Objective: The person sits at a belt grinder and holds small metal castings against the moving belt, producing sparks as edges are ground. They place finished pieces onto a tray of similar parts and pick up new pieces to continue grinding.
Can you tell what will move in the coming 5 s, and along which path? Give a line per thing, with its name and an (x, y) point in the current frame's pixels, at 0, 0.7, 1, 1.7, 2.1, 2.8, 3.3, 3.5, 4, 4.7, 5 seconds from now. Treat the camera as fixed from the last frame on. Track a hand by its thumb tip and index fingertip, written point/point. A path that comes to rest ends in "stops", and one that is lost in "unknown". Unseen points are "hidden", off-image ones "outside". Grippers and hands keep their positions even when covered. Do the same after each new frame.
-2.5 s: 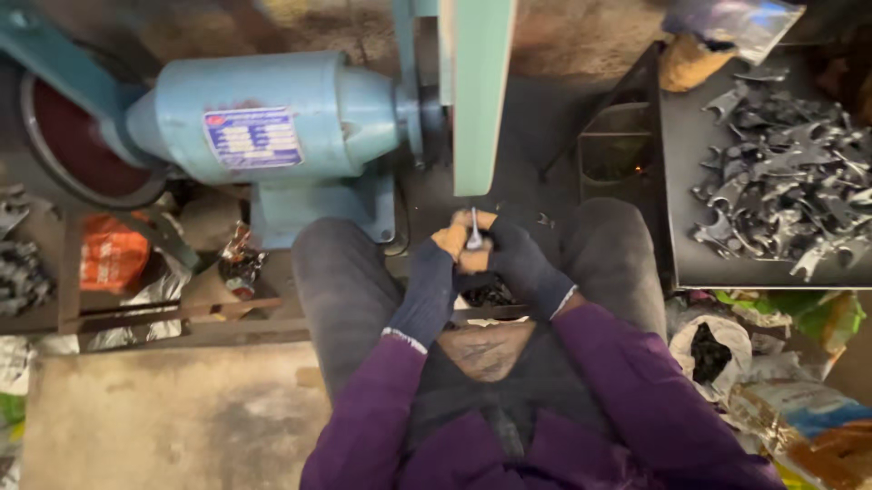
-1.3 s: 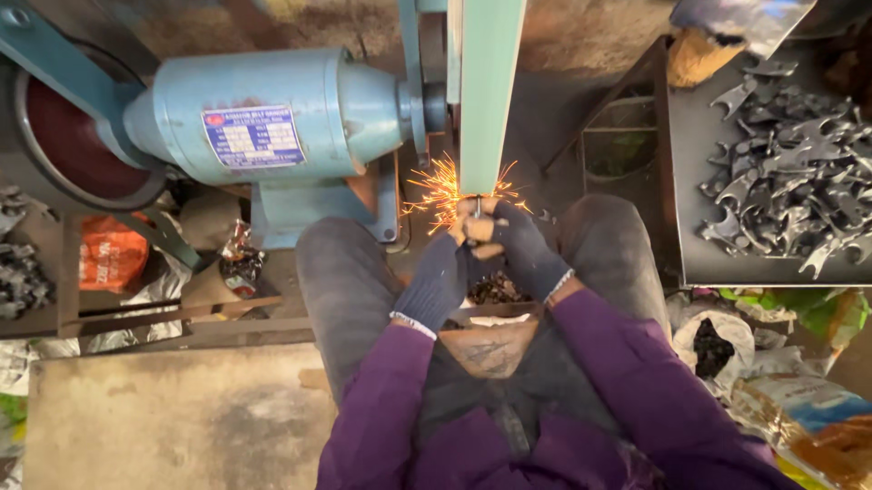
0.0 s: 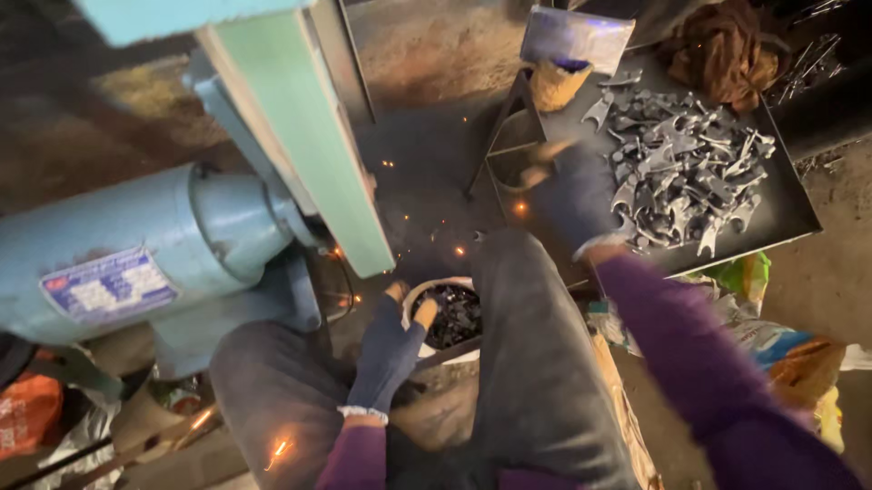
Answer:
small forked metal casting: hidden hidden (590, 140) (398, 306) (397, 269) (411, 265) (381, 270) (372, 275) (402, 302) (383, 276) (399, 271)
left hand: (425, 308)/(399, 293) (436, 328)/(415, 313) (446, 334)/(432, 317) (392, 305)/(392, 297) (387, 275)/(395, 269) (397, 284)/(398, 271) (362, 278)/(360, 270) (354, 286)/(357, 277) (388, 287)/(387, 278) (379, 272)/(386, 272) (394, 267)/(404, 273)
right hand: (538, 180)/(550, 164) (578, 136)/(593, 111) (587, 137)/(587, 122) (405, 301)/(407, 296) (409, 277)/(399, 281) (422, 274)/(427, 269) (383, 277)/(392, 275) (371, 283)/(376, 282) (414, 302)/(414, 309) (395, 293)/(389, 304) (410, 266)/(405, 266)

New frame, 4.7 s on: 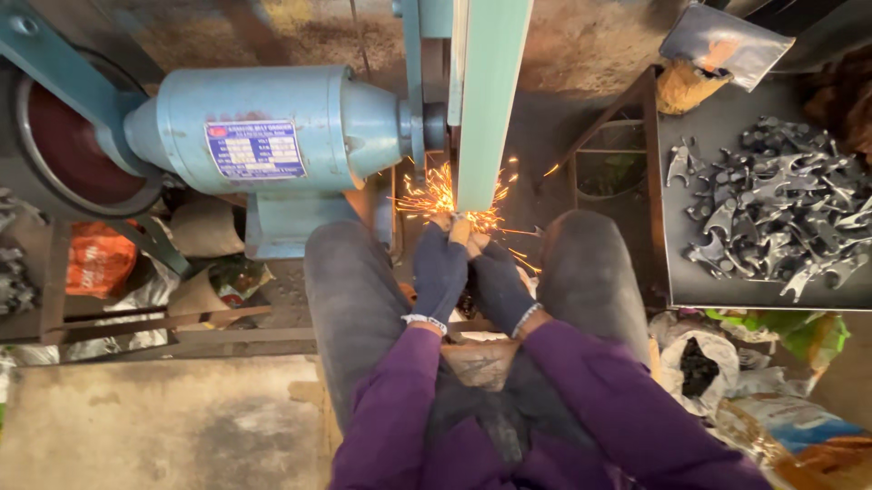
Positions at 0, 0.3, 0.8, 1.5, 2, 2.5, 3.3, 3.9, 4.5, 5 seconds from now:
small forked metal casting: (465, 226) (477, 228) (476, 219) (451, 226) (475, 235) (470, 242) (472, 232) (476, 230) (480, 246) hidden
left hand: (464, 220)/(468, 223) (474, 222)/(480, 232) (465, 226)/(468, 222) (437, 230)/(449, 227) (458, 240)/(474, 246) (464, 250)/(465, 255) (453, 237)/(480, 239) (471, 238)/(470, 238) (477, 247)/(471, 245) (514, 276)/(502, 263)
right hand: (471, 245)/(461, 254) (489, 226)/(483, 226) (480, 229)/(481, 228) (455, 240)/(466, 242) (467, 260)/(457, 228) (463, 282)/(460, 233) (467, 249)/(454, 230) (484, 240)/(478, 233) (522, 220)/(526, 206) (683, 151)/(719, 120)

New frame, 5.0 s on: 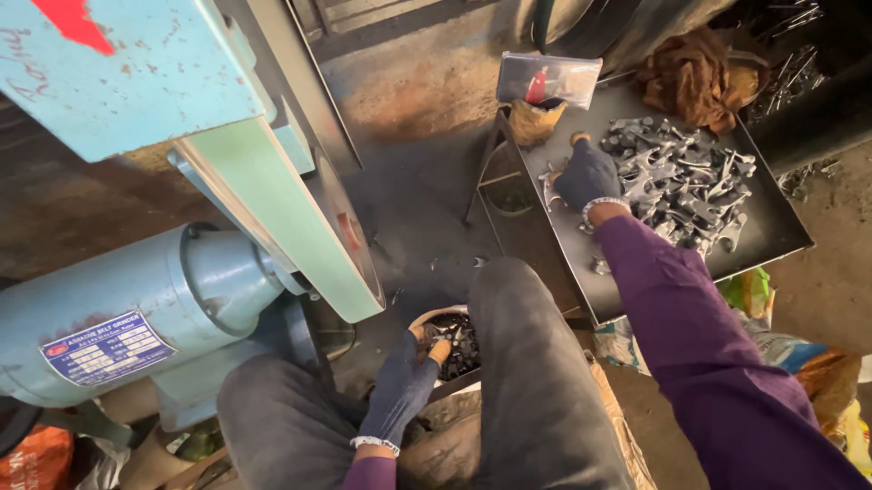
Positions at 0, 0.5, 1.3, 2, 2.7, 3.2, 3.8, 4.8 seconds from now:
small forked metal casting: (552, 185) (416, 325) (399, 285) (378, 309) (388, 337) (395, 309) (397, 303) (364, 318)
left hand: (443, 346)/(430, 333) (402, 324)/(415, 329) (407, 300)/(414, 294) (359, 316)/(363, 310) (372, 323)/(375, 320) (390, 308)/(398, 309) (385, 312)/(392, 309) (353, 328)/(364, 323)
right hand: (552, 173)/(571, 137) (432, 301)/(428, 295) (403, 278)/(399, 256) (383, 316)/(390, 313) (397, 342)/(396, 329) (404, 319)/(403, 333) (408, 289)/(406, 286) (368, 324)/(370, 319)

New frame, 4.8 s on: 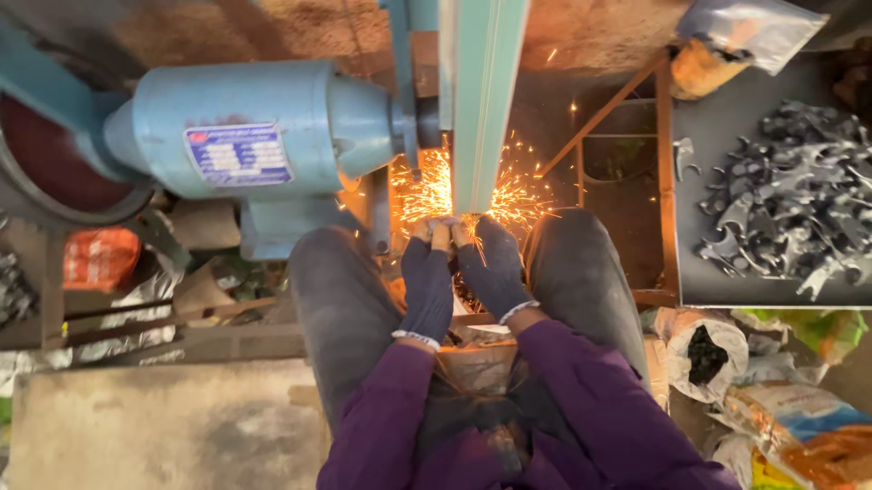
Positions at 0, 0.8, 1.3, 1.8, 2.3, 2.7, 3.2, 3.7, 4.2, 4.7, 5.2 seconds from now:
small forked metal casting: (452, 222) (473, 224) (475, 249) (476, 222) (474, 225) hidden hidden hidden hidden hidden hidden
small forked metal casting: (684, 157) (684, 157) (684, 157) (684, 157) (684, 157) (689, 144) (530, 218) (481, 228) (501, 198) (472, 214) (455, 222)
left hand: (440, 227)/(450, 227) (456, 228)/(467, 228) (463, 239)/(480, 243) (458, 222)/(478, 229) (466, 227)/(463, 228) (504, 269)/(489, 248) (485, 244)/(493, 248) (465, 232)/(465, 224) (504, 219)/(501, 221) (454, 217)/(457, 207) (438, 227)/(445, 222)
right hand: (457, 228)/(458, 225) (464, 246)/(454, 220) (465, 269)/(455, 232) (462, 237)/(457, 227) (482, 230)/(480, 224) (664, 148)/(682, 133) (550, 225)/(544, 219) (484, 240)/(475, 243) (510, 187)/(514, 165) (473, 226)/(474, 227) (459, 229)/(464, 227)

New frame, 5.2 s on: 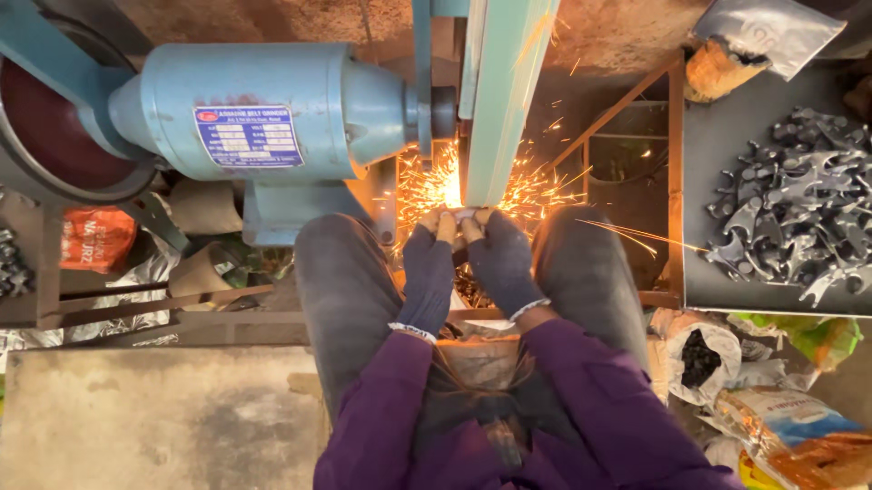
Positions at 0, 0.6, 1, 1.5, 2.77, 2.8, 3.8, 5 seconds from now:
small forked metal casting: (463, 215) (504, 216) (472, 218) (490, 217) (486, 239) (487, 236) (484, 252) (486, 221)
left hand: (444, 220)/(451, 215) (504, 213)/(508, 223) (467, 214)/(470, 217) (479, 217)/(482, 213) (476, 250)/(482, 248) (471, 244)/(481, 244) (469, 240)/(485, 245) (468, 226)/(464, 224)
right hand: (467, 223)/(472, 220) (515, 224)/(506, 230) (477, 241)/(466, 241) (512, 225)/(512, 214) (474, 273)/(474, 227) (471, 271)/(469, 226) (469, 281)/(469, 224) (486, 225)/(483, 210)

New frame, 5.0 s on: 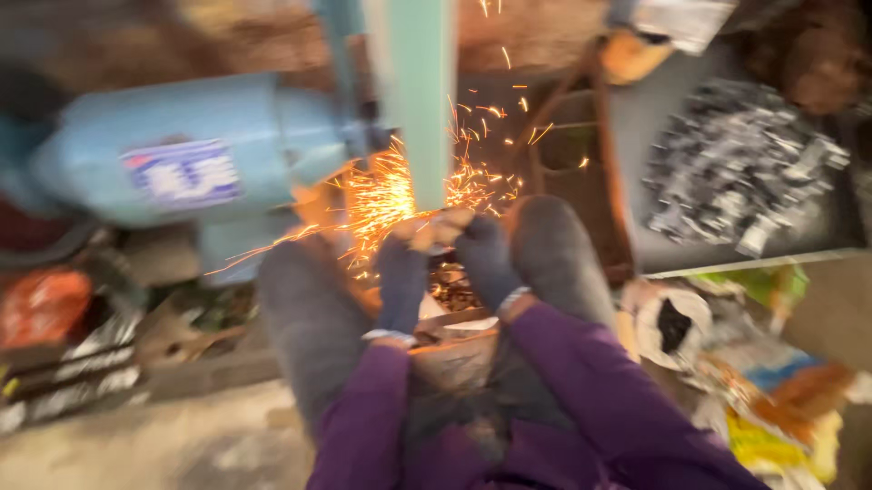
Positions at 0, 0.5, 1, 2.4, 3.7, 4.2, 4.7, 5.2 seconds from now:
small forked metal casting: (439, 225) (490, 266) hidden hidden hidden hidden hidden hidden
small forked metal casting: hidden hidden (562, 159) (462, 193) (434, 241) (444, 240) (460, 214) (434, 220)
left hand: (426, 233)/(422, 231) (483, 264)/(467, 248) (472, 250)/(466, 245) (463, 211)/(467, 213) (420, 240)/(419, 236) (436, 229)/(442, 226) (455, 210)/(467, 222) (428, 218)/(435, 224)
right hand: (440, 228)/(435, 215) (659, 198)/(681, 162) (585, 172)/(580, 166) (469, 186)/(470, 162) (446, 251)/(446, 243) (455, 241)/(449, 249) (472, 220)/(465, 229) (442, 241)/(433, 236)

